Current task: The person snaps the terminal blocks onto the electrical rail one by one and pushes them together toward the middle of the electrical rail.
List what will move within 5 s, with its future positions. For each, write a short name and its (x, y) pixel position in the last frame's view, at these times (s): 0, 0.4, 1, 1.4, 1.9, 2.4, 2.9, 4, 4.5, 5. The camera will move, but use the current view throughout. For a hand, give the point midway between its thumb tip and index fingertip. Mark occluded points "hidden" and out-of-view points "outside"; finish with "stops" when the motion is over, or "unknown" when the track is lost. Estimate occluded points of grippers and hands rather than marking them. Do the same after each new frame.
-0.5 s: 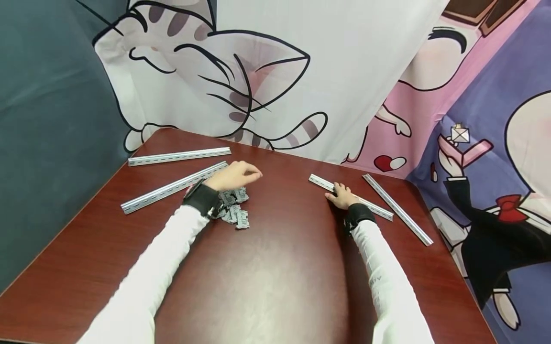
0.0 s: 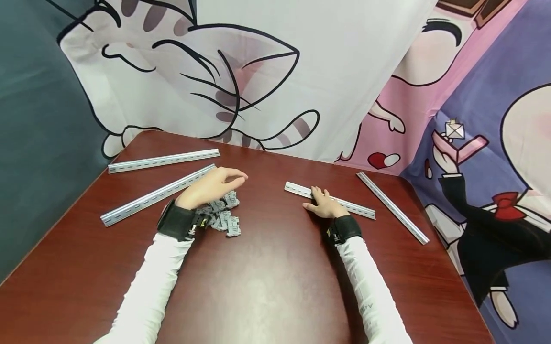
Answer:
short slotted metal rail: (330, 200) (309, 203) (299, 206) (299, 207) stops
gray terminal block: (231, 200) (231, 200) (231, 200) (233, 193) (260, 200) (263, 203) (257, 208) stops
gray terminal block: (233, 226) (233, 226) (233, 226) (233, 226) (233, 226) (233, 226) (233, 226) (233, 226) (245, 218) (257, 201)
left hand: (238, 181) (225, 184) (224, 199) (229, 196) (253, 203) (246, 209) (242, 222) (237, 215) (240, 226) (251, 211)
right hand: (301, 196) (281, 202) (270, 206) (271, 209) (269, 197) (260, 205) (255, 209) (252, 208) (263, 210) (257, 212)

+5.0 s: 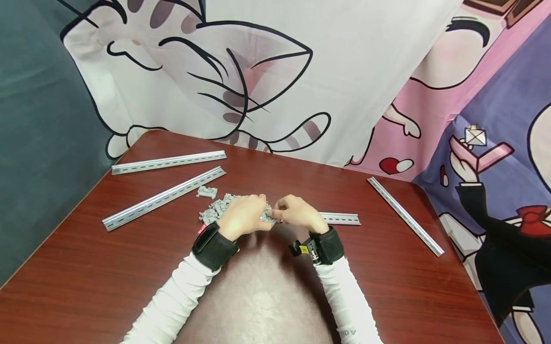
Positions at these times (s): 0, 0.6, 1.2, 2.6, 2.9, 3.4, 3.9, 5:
gray terminal block: (269, 213) (282, 210) (278, 213) stops
gray terminal block: hidden hidden hidden hidden hidden (247, 218) (268, 199) (327, 207)
left hand: (259, 217) (257, 221) (256, 233) (235, 223) (229, 226) (239, 216) (260, 201) (251, 219)
right hand: (265, 219) (281, 212) (275, 214) (274, 212) (272, 213) (279, 206) (269, 201) (323, 207)

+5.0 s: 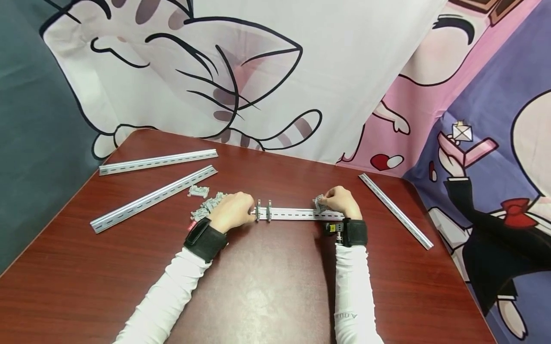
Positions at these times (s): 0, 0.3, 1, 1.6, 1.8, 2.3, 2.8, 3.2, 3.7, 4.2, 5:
right hand: (315, 204) (322, 207) (322, 211) (322, 211) (321, 212) (321, 212) (319, 210) (319, 209) (320, 210) (320, 214) (319, 214)

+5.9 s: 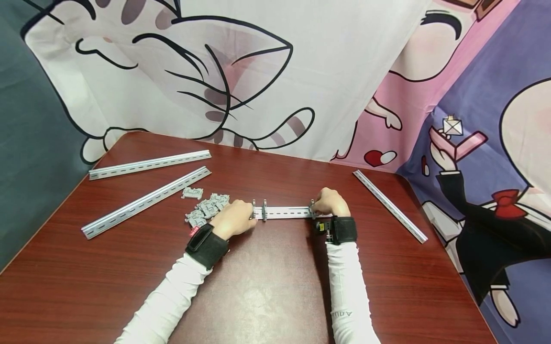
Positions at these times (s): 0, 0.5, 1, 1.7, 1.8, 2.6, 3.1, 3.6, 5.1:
gray terminal block: (313, 209) (312, 210) (309, 210) (306, 210) (306, 209) (301, 210) stops
right hand: (308, 212) (308, 212) (304, 212) (300, 212) (300, 212) (296, 211) (294, 211) (301, 197) (258, 211)

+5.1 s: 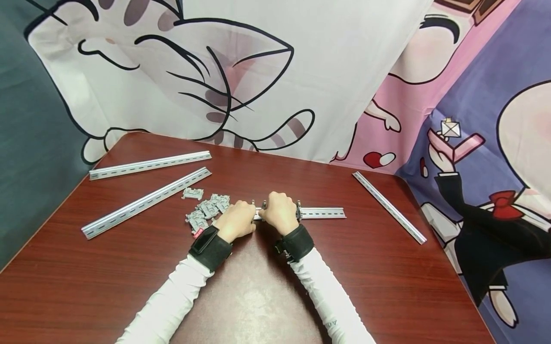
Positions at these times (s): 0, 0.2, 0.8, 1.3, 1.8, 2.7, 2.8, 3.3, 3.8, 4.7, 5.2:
gray terminal block: (264, 208) (265, 208) (268, 208) (272, 209) (279, 209) (287, 210) (289, 210) (292, 211) stops
right hand: (258, 212) (259, 212) (262, 212) (266, 212) (273, 211) (282, 209) (283, 210) (287, 209) (290, 207) (249, 213) (247, 215)

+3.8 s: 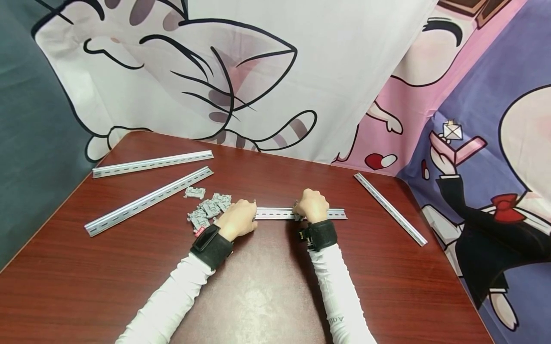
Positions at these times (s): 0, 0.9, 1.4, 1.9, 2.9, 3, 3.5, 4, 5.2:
gray terminal block: (255, 207) (254, 209) (255, 208) (256, 208) (259, 208) (261, 208) (266, 208) (270, 208) (274, 208)
right hand: (292, 208) (251, 213) (248, 214) (249, 214) (253, 215) (255, 214) (261, 214) (263, 213) (269, 212)

